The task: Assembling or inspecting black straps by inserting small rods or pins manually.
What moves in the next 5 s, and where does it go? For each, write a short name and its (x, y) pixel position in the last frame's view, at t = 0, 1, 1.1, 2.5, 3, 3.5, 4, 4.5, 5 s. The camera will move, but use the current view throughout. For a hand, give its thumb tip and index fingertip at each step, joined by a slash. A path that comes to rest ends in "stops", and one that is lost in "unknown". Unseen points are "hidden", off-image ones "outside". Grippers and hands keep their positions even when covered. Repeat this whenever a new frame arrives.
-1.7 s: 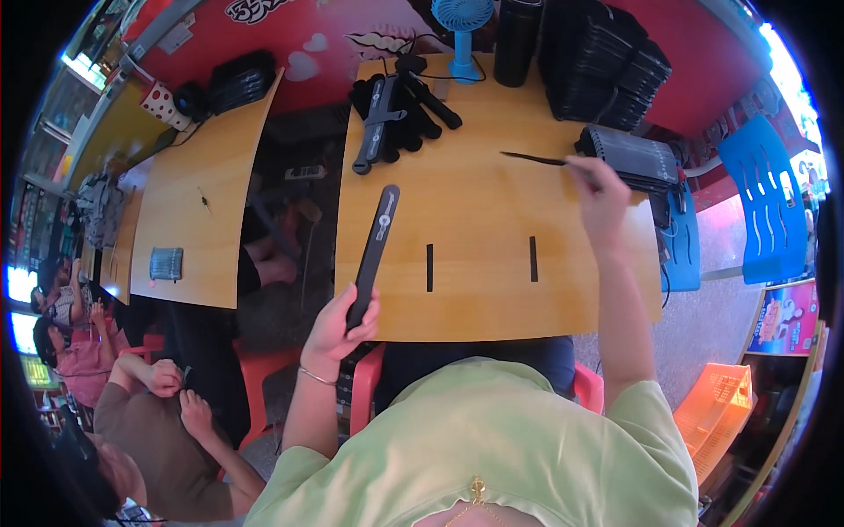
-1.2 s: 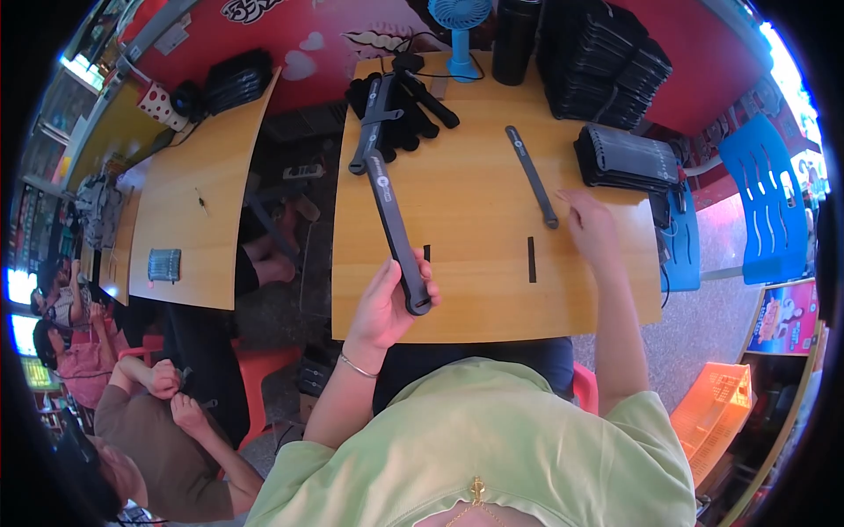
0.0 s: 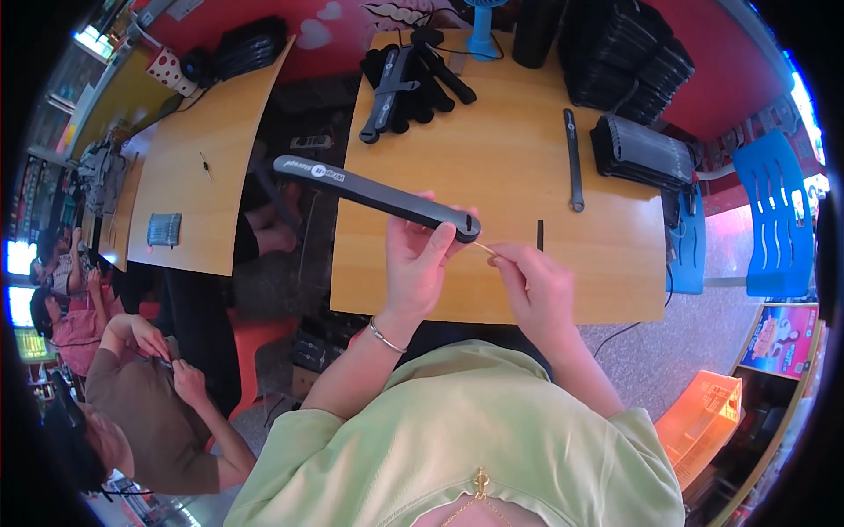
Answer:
stack of black straps with white logo: (378, 195) (375, 293) (408, 314) (415, 151) (443, 158) (501, 174) (492, 209) (510, 221) (390, 236)
black strap with white logo: hidden hidden hidden hidden hidden hidden (503, 261) (518, 235) (660, 138)
thin wooden stick: (487, 249) (475, 245) (477, 241) (463, 228) hidden hidden hidden hidden hidden
left hand: (454, 224)/(436, 190) (465, 247)/(440, 228) (468, 247)/(447, 233) (468, 233)/(455, 185) (469, 243)/(473, 207) (477, 272)/(491, 253) (500, 261)/(515, 237) (488, 267)/(501, 265) (371, 273)/(386, 278)
right hand: (504, 257)/(500, 244) (488, 248)/(476, 248) (489, 245)/(480, 241) (483, 234)/(474, 221) (481, 259)/(484, 231) (504, 259)/(504, 251) (532, 246)/(530, 240) (547, 216)/(543, 209) (660, 115)/(656, 111)

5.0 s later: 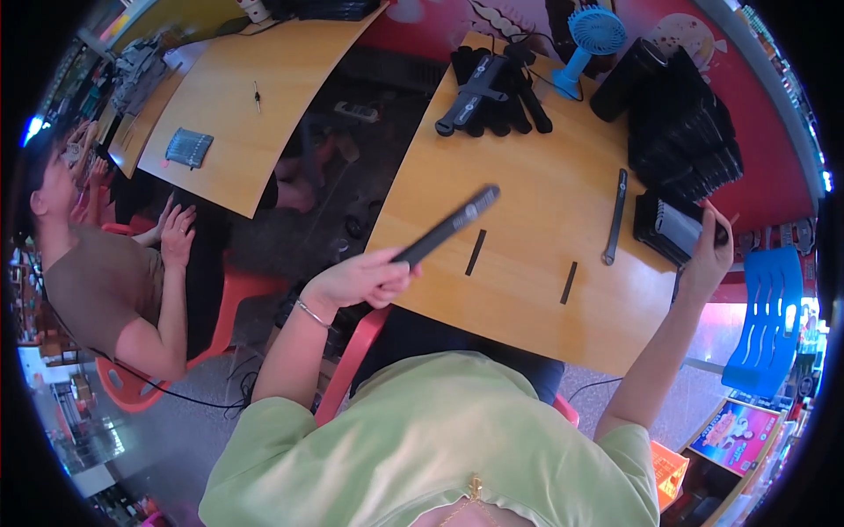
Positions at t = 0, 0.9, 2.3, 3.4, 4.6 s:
stack of black straps with white logo: (440, 232) (451, 216) (460, 213) (462, 212) (403, 221)
black strap with white logo: (705, 224) (593, 188) (590, 198) stops
left hand: (411, 263)/(423, 272) (446, 232)/(469, 237) (463, 231)/(485, 228) (483, 278)/(488, 243) (464, 264)/(464, 240)
right hand: (706, 203)/(703, 198) (589, 224)/(593, 208) (551, 290)/(537, 298) (492, 285)/(500, 268) (492, 292)/(490, 283)

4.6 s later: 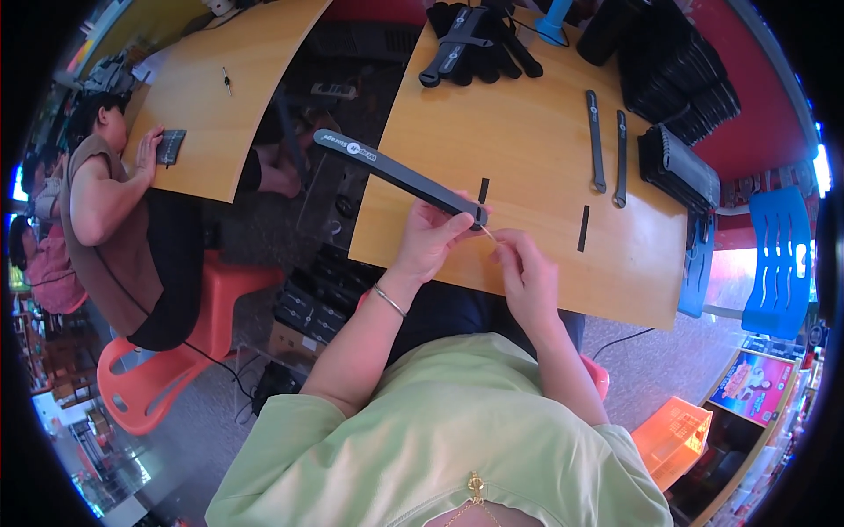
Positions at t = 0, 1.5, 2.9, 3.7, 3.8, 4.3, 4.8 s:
stack of black straps with white logo: (400, 175) (390, 187) (459, 149) (476, 156) (475, 158) (448, 150) (471, 155)
thin wooden stick: (489, 235) (482, 225) hidden hidden hidden (507, 232) (523, 220)
left hand: (473, 215)/(469, 189) (470, 208)/(463, 186) (496, 226)/(476, 201) (504, 233)/(494, 206) (503, 234)/(498, 196) (492, 217)/(483, 187) (494, 225)/(498, 193)
right hand: (507, 244)/(503, 234) (498, 231)/(497, 228) (501, 232)/(499, 215) (523, 233)/(522, 222) (525, 232)/(522, 223) (526, 240)/(522, 232) (503, 238)/(513, 221)

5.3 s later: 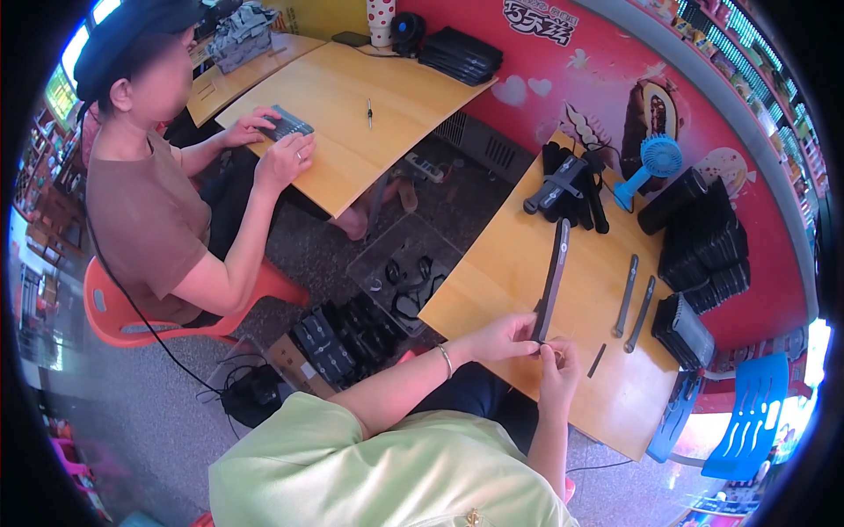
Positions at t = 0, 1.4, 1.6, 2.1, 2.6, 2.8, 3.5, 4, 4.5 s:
stack of black straps with white logo: (553, 282) (548, 321) (550, 322) (549, 322) (549, 321) (549, 321) (550, 321) (559, 324) (561, 328)
black strap with white logo: hidden (539, 351) (540, 351) (541, 350) (541, 349) (542, 349) (544, 348) (558, 342) (661, 309)
left hand: (540, 346)/(549, 333) (541, 333)/(559, 314) (541, 334)/(559, 314) (540, 335)/(560, 323) (542, 334)/(561, 322) (542, 334)/(560, 322) (547, 333)/(559, 327) (547, 346)/(562, 335) (541, 346)/(553, 341)
right hand: (547, 344)/(550, 345) (542, 357)/(546, 342) (541, 355)/(543, 342) (543, 352)/(543, 342) (546, 352)/(546, 341) (547, 351)/(548, 339) (549, 351)/(550, 340) (577, 344)/(580, 339) (712, 295)/(711, 289)

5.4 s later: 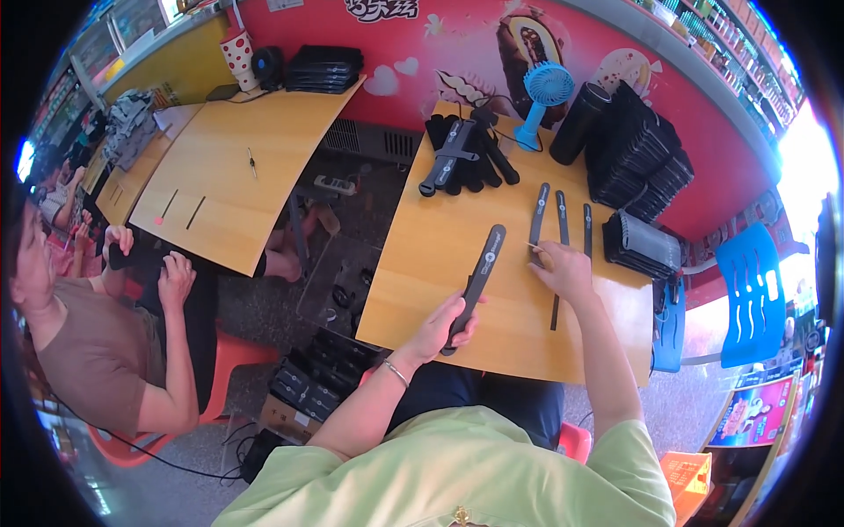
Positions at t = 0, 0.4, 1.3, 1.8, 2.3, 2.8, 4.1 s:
stack of black straps with white logo: (475, 287) (474, 288) (436, 272) (444, 279) (442, 277) (419, 264) (417, 264)
thin wooden stick: (534, 246) (533, 241) (505, 308) (502, 314) (509, 313) (494, 308) (484, 315)
left hand: (466, 295)/(487, 299) (465, 294)/(486, 297) (445, 284)/(457, 270) (460, 299)/(464, 277) (479, 311)/(483, 287) (458, 291)/(457, 263) (467, 296)/(459, 263)
right hand: (538, 262)/(545, 248) (533, 259)/(543, 243) (496, 325)/(502, 304) (483, 332)/(498, 307) (489, 322)/(505, 303) (507, 321)/(501, 306) (497, 326)/(495, 312)

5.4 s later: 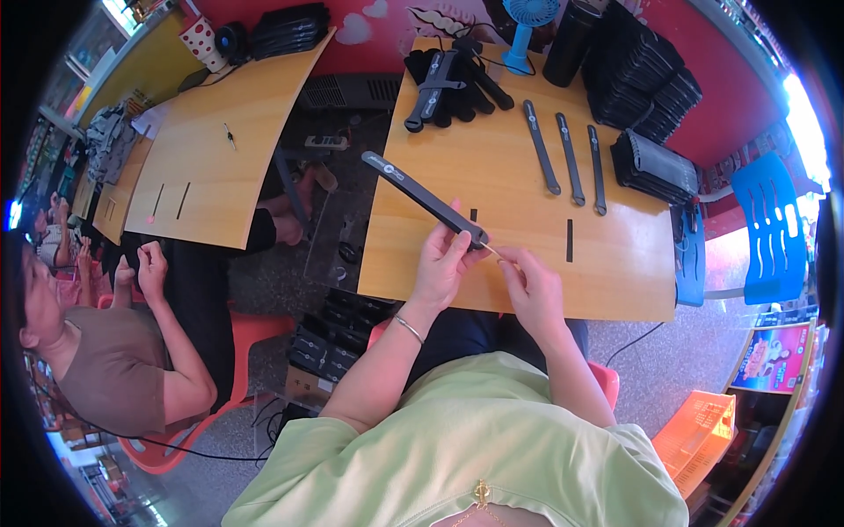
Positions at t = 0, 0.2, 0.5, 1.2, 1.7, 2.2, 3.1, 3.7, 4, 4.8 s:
stack of black straps with white logo: (426, 199) (425, 199) (416, 199) (413, 201) (431, 218) (407, 208) (404, 213) (408, 196) (412, 197) (416, 196)
thin wooden stick: (493, 250) (493, 251) (490, 251) (495, 251) (493, 247) (494, 252) (487, 254) (473, 249) hidden hidden
left hand: (469, 230)/(462, 199) (470, 230)/(463, 200) (468, 229)/(463, 204) (470, 231)/(461, 203) (487, 245)/(474, 216) (475, 237)/(459, 209) (476, 237)/(460, 210) (463, 232)/(448, 197) (469, 235)/(452, 199) (481, 243)/(459, 202)
right hand: (510, 262)/(507, 249) (511, 262)/(505, 248) (507, 263)/(503, 248) (510, 260)/(506, 247) (508, 260)/(505, 254) (510, 261)/(508, 252) (499, 266)/(491, 263) (491, 261)/(487, 254) (499, 265)/(496, 251) (491, 259)/(492, 237)

